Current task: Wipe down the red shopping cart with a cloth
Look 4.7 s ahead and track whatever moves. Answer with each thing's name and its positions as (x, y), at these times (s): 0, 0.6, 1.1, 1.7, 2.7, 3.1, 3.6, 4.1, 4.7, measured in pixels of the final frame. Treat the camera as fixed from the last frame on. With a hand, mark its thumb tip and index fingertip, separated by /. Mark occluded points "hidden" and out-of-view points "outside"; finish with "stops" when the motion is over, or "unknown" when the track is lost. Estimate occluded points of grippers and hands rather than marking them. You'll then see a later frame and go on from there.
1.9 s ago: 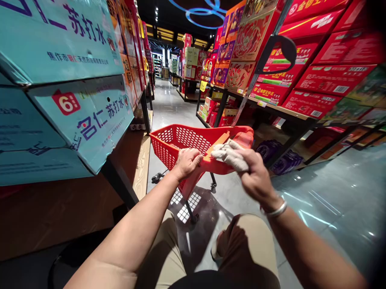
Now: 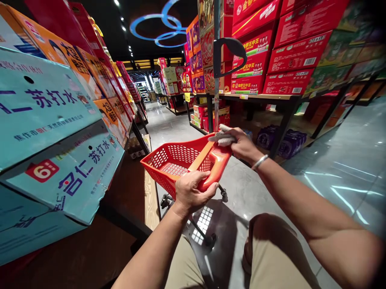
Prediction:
red shopping cart: (188, 164) (195, 162) (200, 164) (199, 165) (198, 162) (197, 165) (197, 165) (194, 164) (181, 170)
off-white cloth: (224, 136) (234, 135) (229, 150) (220, 146) (233, 138) (232, 147) (231, 147) (222, 157) (213, 145)
left hand: (216, 182)/(211, 175) (195, 179)/(194, 171) (195, 179)/(194, 174) (192, 180)/(190, 177) (213, 175)/(204, 155) (200, 181)/(192, 156) (190, 174)/(186, 158) (207, 187)/(199, 176) (208, 183)/(197, 175)
right hand: (228, 145)/(221, 138) (232, 141)/(236, 137) (226, 160)/(231, 156) (225, 157)/(219, 148) (237, 144)/(235, 134) (235, 157)/(239, 144) (232, 154)/(235, 148) (225, 165)/(228, 158) (213, 153)/(217, 144)

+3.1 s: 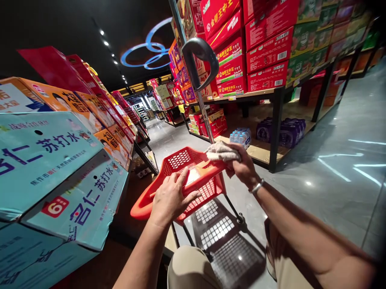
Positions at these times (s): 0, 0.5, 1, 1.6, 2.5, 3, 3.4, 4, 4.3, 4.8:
red shopping cart: (193, 175) (193, 176) (189, 175) (178, 183) (170, 187) (168, 188) (167, 189) (164, 189) (163, 189) (166, 187)
off-white cloth: (222, 153) (223, 152) (214, 163) (202, 155) (179, 47) (149, 60) (182, 95) (174, 58) (180, 82) (189, 92)
left hand: (197, 190)/(187, 167) (187, 185)/(183, 171) (204, 195)/(197, 185) (204, 191)/(194, 186) (205, 187)/(196, 187) (206, 189)/(198, 186) (204, 190)/(196, 187) (202, 191)/(194, 189) stops
right hand: (227, 161)/(227, 149) (225, 158)/(228, 151) (218, 171)/(220, 164) (202, 162)/(206, 153) (182, 70)/(195, 32) (151, 57)/(145, 51) (190, 115)/(182, 110) (166, 61)/(179, 48) (163, 85)/(167, 68) (166, 76)/(162, 67)

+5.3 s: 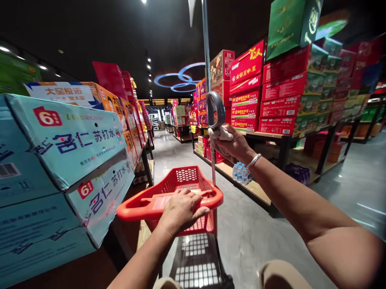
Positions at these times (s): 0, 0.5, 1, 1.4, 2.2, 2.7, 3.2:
red shopping cart: (186, 194) (195, 190) stops
off-white cloth: (221, 136) (217, 169) (217, 188) (210, 190) (205, 196) (206, 199) (205, 189)
left hand: (209, 209)/(200, 203) (197, 201)/(193, 198) (211, 203)/(205, 187) (203, 206)/(203, 189) (193, 196)/(193, 175) (202, 203)/(197, 184) (202, 207)/(195, 192)
right hand: (216, 142)/(217, 134) (218, 166)/(214, 164) (216, 192)/(218, 183) (213, 202)/(209, 180) (207, 203)/(202, 192) (207, 211)/(204, 204) (210, 194)/(200, 187)

